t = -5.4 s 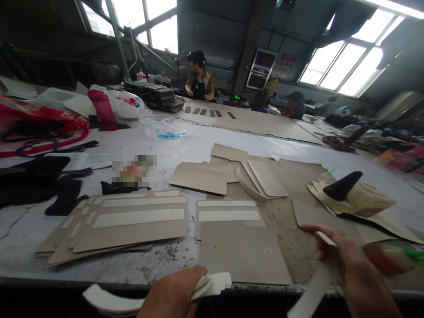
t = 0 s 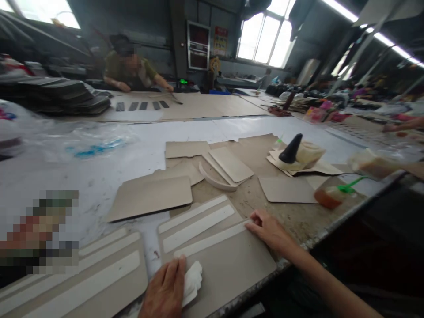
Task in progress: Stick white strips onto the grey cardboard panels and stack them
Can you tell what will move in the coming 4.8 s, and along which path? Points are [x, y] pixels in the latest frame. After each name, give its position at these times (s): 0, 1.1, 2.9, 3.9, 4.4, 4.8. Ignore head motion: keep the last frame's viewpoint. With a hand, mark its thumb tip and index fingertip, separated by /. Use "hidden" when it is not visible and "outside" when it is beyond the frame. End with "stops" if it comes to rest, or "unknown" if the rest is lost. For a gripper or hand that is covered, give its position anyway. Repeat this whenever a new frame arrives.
bundle of white strips: [190, 284] [183, 293] hidden hidden outside outside
wide white strip with holes: hidden hidden hidden [203, 229] [214, 276] [215, 271]
right hand: [248, 224]/[249, 224] [174, 238]/[170, 215] [245, 204]/[244, 207] [220, 230]/[217, 231] [216, 271]/[225, 272] [221, 263]/[228, 264]

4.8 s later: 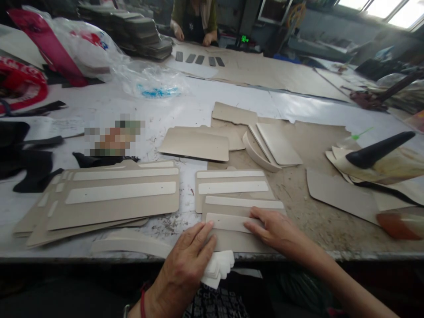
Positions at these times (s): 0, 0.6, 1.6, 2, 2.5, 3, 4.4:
bundle of white strips: [213, 267] [214, 265] [215, 263] [216, 262] [216, 262] [216, 263] [220, 259]
left hand: [205, 252]/[217, 239] [203, 249]/[218, 238] [205, 247]/[218, 238] [208, 248]/[219, 238] [207, 248]/[218, 239] [210, 248]/[219, 239] [213, 246]/[220, 236]
right hand: [248, 222]/[253, 226] [246, 221]/[251, 224] [231, 220]/[237, 224] [229, 218]/[235, 220] [228, 217]/[235, 219] [228, 217]/[233, 218] [228, 217]/[232, 217]

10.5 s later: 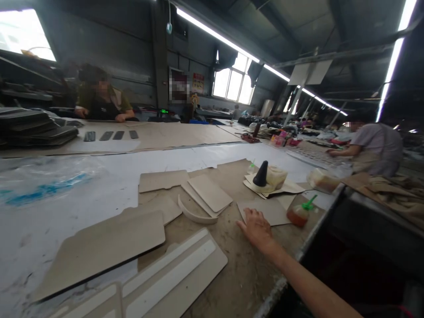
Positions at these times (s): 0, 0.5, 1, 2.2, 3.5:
grey cardboard panel: [266, 212] [230, 253] outside outside outside

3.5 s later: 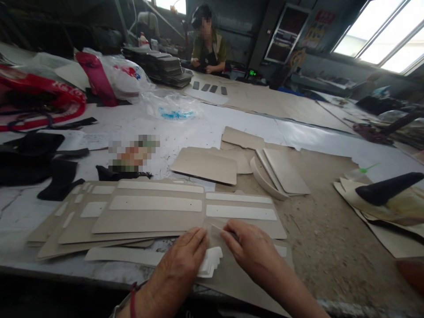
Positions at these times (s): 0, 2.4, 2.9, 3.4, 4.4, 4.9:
bundle of white strips: [205, 263] hidden hidden hidden [212, 256] [211, 256]
narrow white strip: [246, 245] [241, 234] [242, 233] [244, 233] [248, 234] [247, 235]
right hand: [227, 232]/[227, 240] [287, 244]/[289, 249] [284, 245]/[290, 244] [286, 241]/[280, 241] [226, 227]/[227, 232] [224, 228]/[227, 230]

